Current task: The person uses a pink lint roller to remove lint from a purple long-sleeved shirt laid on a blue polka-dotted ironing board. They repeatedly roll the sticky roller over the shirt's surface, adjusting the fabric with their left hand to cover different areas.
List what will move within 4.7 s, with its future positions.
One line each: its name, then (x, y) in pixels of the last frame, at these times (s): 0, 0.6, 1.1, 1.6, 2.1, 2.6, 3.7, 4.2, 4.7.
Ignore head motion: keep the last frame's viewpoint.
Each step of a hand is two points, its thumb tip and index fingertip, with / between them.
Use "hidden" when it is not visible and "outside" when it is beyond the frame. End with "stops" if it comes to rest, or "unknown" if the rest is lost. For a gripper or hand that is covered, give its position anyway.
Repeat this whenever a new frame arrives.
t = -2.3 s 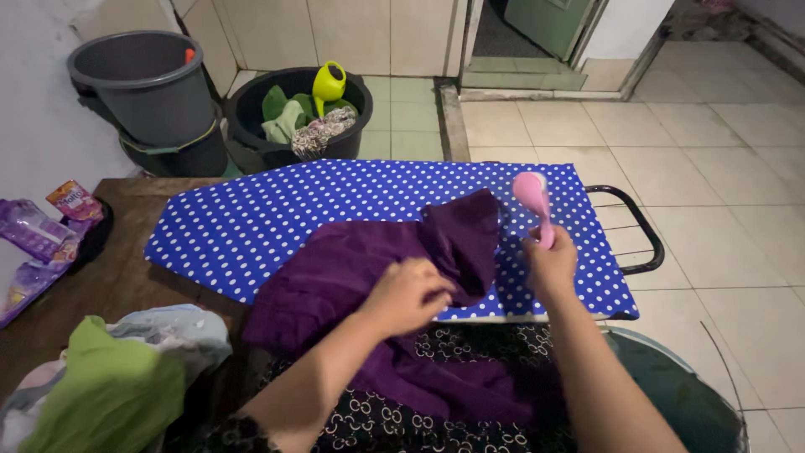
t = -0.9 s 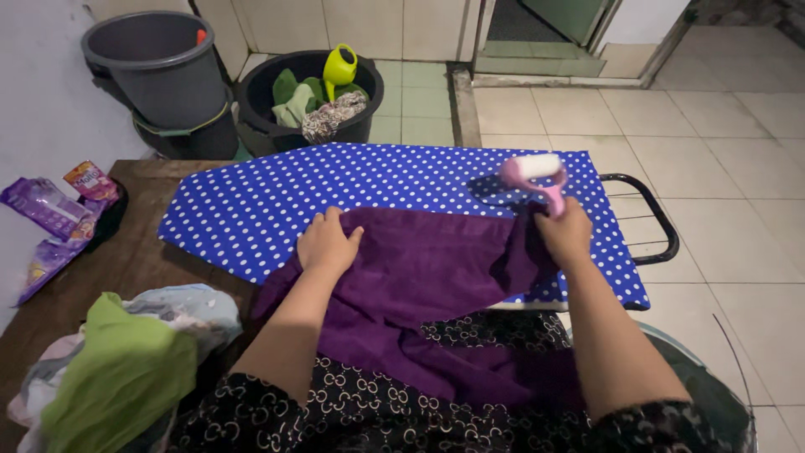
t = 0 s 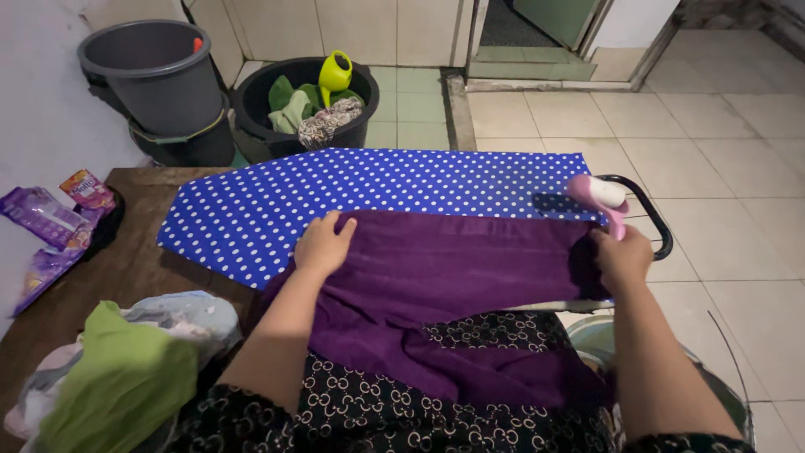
pink lint roller: (601, 198) (574, 160) (587, 204) (561, 233) (515, 200) (543, 251) (528, 221) (516, 196) (567, 251)
purple garment: (415, 283) (405, 270) (408, 274) stops
left hand: (353, 221)/(337, 214) (335, 205)/(308, 196) (446, 283)/(428, 229) (445, 295)/(425, 233) (443, 296)/(425, 234) (444, 296)/(423, 234) (438, 290)/(423, 234) stops
right hand: (594, 232)/(603, 236) (572, 190)/(577, 190) (581, 237)/(589, 238) (580, 259)/(598, 243) (526, 207)/(532, 201) (555, 268)/(561, 255) (539, 234)/(546, 221) (527, 217)/(535, 200) (582, 275)/(593, 259)

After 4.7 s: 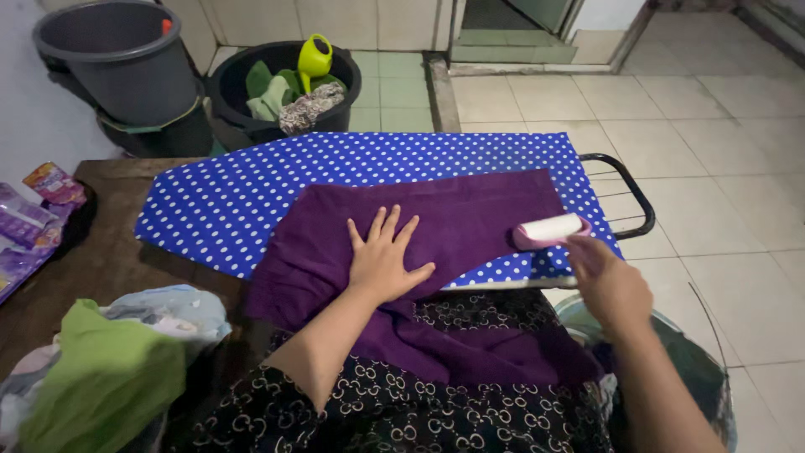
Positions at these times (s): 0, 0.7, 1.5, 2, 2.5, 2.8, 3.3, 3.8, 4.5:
pink lint roller: (552, 233) (553, 241) (550, 240) (503, 200) (486, 211) (478, 203) (468, 192) (505, 243) (500, 234)
left hand: (430, 269)/(412, 217) (428, 272)/(413, 218) (426, 272)/(411, 219) (394, 258)/(379, 217) (390, 258)/(375, 215) (388, 259)/(373, 217) (377, 253)/(369, 218) (311, 231)/(287, 229) (305, 251)/(282, 243)
right hand: (567, 256)/(577, 240) (564, 266)/(570, 249) (565, 266)/(573, 249) (526, 222)/(532, 205) (502, 226)/(509, 212) (494, 222)/(503, 194) (482, 213)/(490, 195) (522, 273)/(529, 250) (514, 266)/(523, 241)

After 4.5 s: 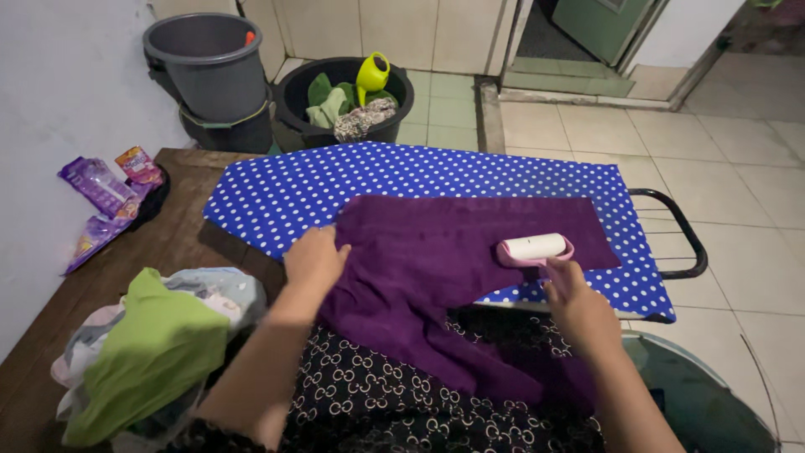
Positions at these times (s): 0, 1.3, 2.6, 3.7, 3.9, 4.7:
pink lint roller: (535, 250) (520, 238) (516, 223) (386, 204) (434, 222) (345, 228)
purple garment: (433, 273) (428, 272) (418, 270) (409, 269) stops
left hand: (350, 246)/(331, 237) (386, 242)/(360, 253) (327, 213)/(306, 196) (322, 240)/(321, 209) (317, 229)/(308, 200) (314, 224)/(302, 225)
right hand: (547, 282)/(557, 259) (524, 274)/(536, 252) (524, 250)/(536, 231) (413, 219)/(413, 202) (465, 233)/(464, 216) (376, 234)/(369, 217)

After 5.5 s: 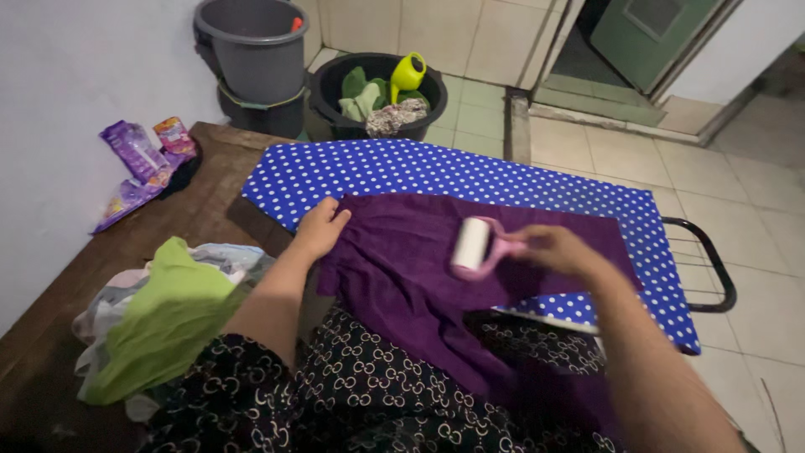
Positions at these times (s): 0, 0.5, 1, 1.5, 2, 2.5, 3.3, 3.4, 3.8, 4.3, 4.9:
pink lint roller: (478, 247) (479, 277) (503, 283) (408, 256) (384, 245) (540, 276) (432, 255) (391, 243) (559, 292) (407, 201) (408, 201)
left hand: (348, 213)/(336, 212) (349, 213)/(338, 214) (348, 212)/(337, 212) (345, 211)/(335, 210) (360, 238)/(344, 201) (358, 221)/(346, 205) (349, 215)/(339, 211) (349, 215)/(338, 212) (352, 211)/(343, 208) (351, 207)/(340, 208) (359, 212)/(341, 210)
right hand: (513, 256)/(510, 241) (513, 283)/(507, 268) (528, 282)/(523, 272) (437, 261)/(435, 247) (410, 253)/(409, 236) (573, 281)/(572, 271) (464, 259)/(460, 246) (423, 256)/(418, 239) (573, 285)/(576, 278) (421, 214)/(427, 201) (419, 215)/(428, 202)

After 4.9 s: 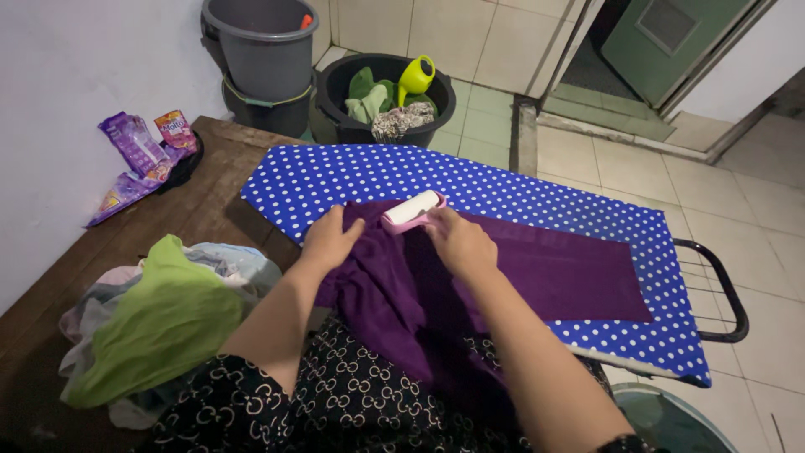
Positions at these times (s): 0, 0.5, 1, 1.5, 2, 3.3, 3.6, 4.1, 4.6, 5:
pink lint roller: (414, 211) (532, 300) (491, 247) (476, 227) (522, 288) (541, 269) (542, 261) (556, 298) (557, 282) (576, 249)
purple garment: (436, 283) (444, 280) (447, 279) (445, 280) (445, 278) (442, 277) (448, 283) (454, 281) stops
left hand: (362, 220)/(343, 217) (368, 227)/(346, 210) (366, 226)/(344, 211) (384, 241)/(347, 210) (382, 250)/(341, 208) stops
right hand: (425, 227)/(434, 213) (557, 309)/(567, 303) (504, 253)/(516, 250) (484, 239)/(498, 230) (539, 306)/(550, 293) (548, 280)/(565, 274) (555, 269)/(569, 250) (573, 309)/(581, 307) (568, 293)/(579, 288) (583, 270)/(596, 259)

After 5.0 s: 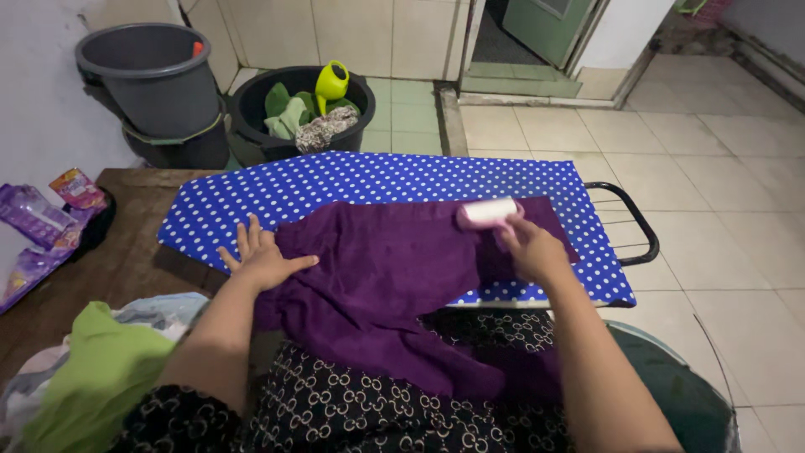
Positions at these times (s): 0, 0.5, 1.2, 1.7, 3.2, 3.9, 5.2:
pink lint roller: (491, 214) (519, 260) (516, 260) (498, 231) (461, 232) (465, 235) (525, 220)
right hand: (500, 231)/(510, 218) (538, 283)/(545, 263) (534, 282)/(542, 264) (512, 245)/(521, 233) (478, 256)/(483, 233) (481, 262)/(488, 236) (537, 245)/(547, 223)

